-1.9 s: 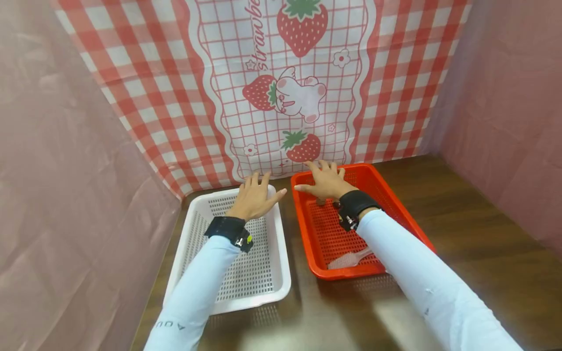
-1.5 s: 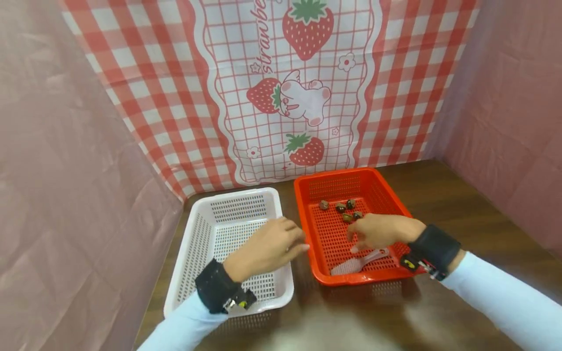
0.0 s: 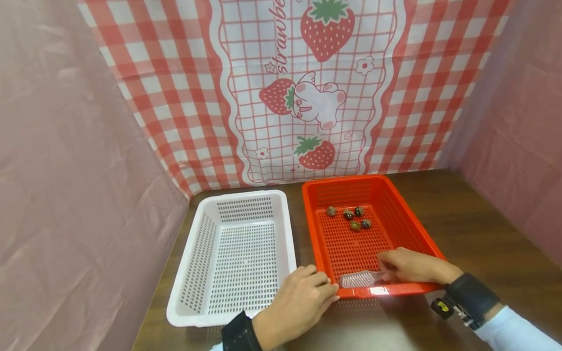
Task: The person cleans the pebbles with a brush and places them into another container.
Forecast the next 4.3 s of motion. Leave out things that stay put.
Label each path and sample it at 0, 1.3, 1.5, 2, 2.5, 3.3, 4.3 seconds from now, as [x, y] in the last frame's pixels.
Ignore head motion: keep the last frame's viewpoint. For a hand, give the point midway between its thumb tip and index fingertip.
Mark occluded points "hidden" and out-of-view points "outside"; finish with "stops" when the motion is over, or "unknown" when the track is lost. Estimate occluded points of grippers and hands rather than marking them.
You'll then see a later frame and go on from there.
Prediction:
pink brush with white bristles: [369, 278] [392, 219] [391, 219] [390, 220] [394, 218] [386, 215] [389, 211]
olive-green pebble: [355, 226] hidden hidden hidden [367, 222] [352, 228] [355, 220]
left hand: [343, 292] [368, 222] [368, 226] [369, 224] [372, 228] [358, 225] [362, 215]
right hand: [386, 276] [401, 238] [400, 238] [400, 239] [402, 236] [396, 236] [394, 232]

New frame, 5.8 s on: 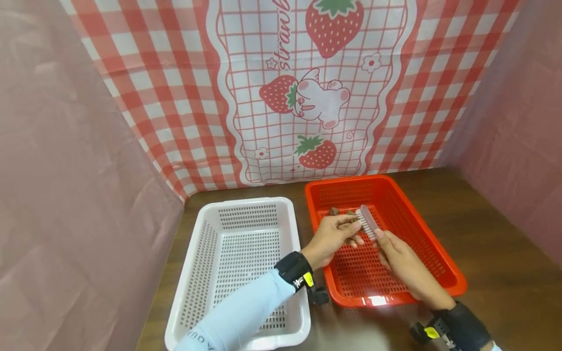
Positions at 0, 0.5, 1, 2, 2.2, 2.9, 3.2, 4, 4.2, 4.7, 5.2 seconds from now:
pink brush with white bristles: [372, 229] [367, 229] [366, 226] [362, 226] [362, 231] [362, 229] [363, 227] [377, 220] [363, 232] [361, 225] [359, 226]
olive-green pebble: [357, 221] [352, 220] [351, 222] [354, 232] [345, 219] [349, 227] [353, 231] [354, 224] [347, 220] [348, 223] hidden
right hand: [380, 240] [376, 239] [373, 240] [369, 238] [370, 239] [371, 240] [373, 240] [382, 234] [374, 243] [369, 237] [366, 239]

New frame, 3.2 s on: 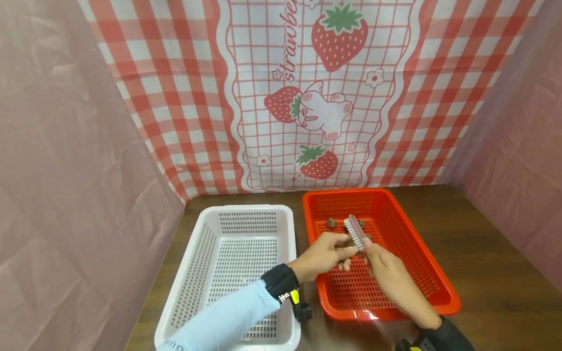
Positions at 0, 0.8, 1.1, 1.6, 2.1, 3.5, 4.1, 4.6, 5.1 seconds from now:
pink brush with white bristles: [360, 239] [375, 232] [360, 244] [357, 236] [356, 237] [359, 236] [360, 239] [368, 238] [361, 235]
olive-green pebble: [350, 243] [351, 236] [344, 231] [345, 234] hidden hidden [347, 237] [348, 239] [351, 240]

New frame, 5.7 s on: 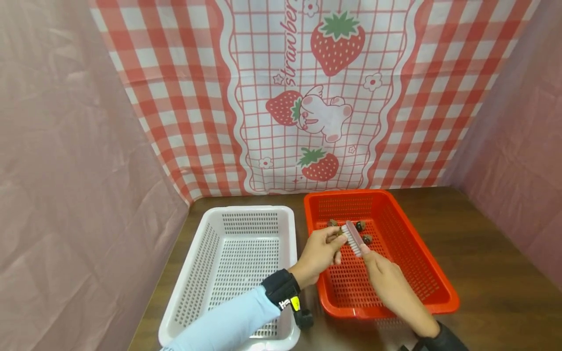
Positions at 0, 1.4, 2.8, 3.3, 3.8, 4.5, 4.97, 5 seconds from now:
pink brush with white bristles: [357, 245] [359, 248] [363, 239] [364, 235] [361, 240] [361, 241] [358, 244] [358, 246]
olive-green pebble: [341, 233] [338, 232] [359, 253] [361, 256] [348, 237] [349, 242] [339, 231] [339, 231]
left hand: [354, 235] [355, 237] [362, 245] [365, 248] [357, 234] [359, 240] [354, 233] [353, 233]

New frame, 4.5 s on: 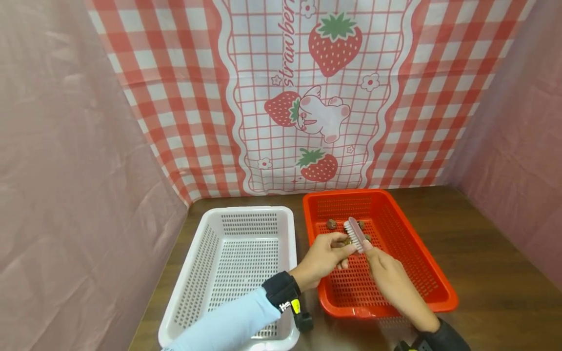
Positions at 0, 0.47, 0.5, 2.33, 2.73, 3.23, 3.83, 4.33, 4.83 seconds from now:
olive-green pebble: [349, 242] [339, 231] [338, 231] [350, 249] [343, 241] [340, 234] [345, 244] [342, 237] [342, 233]
left hand: [358, 239] [353, 233] [353, 232] [360, 246] [357, 242] [351, 234] [356, 242] [350, 236] [349, 230]

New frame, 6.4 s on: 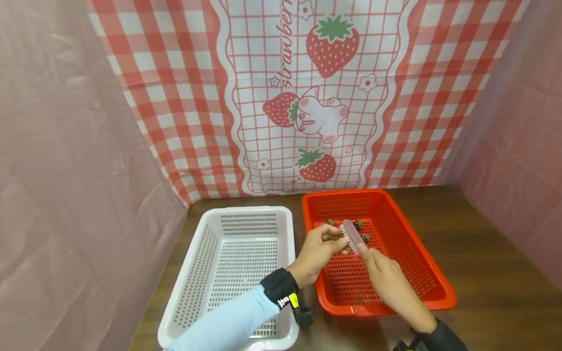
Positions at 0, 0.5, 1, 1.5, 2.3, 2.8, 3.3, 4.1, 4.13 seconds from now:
olive-green pebble: [342, 236] [340, 232] [340, 232] [344, 235] [338, 237] [329, 228] [300, 215] [279, 211] [279, 211]
left hand: [352, 237] [350, 233] [345, 230] [350, 233] [349, 238] [337, 227] [309, 213] [288, 210] [287, 210]
right hand: [365, 253] [367, 253] [366, 254] [368, 254] [365, 254] [362, 255] [360, 261] stops

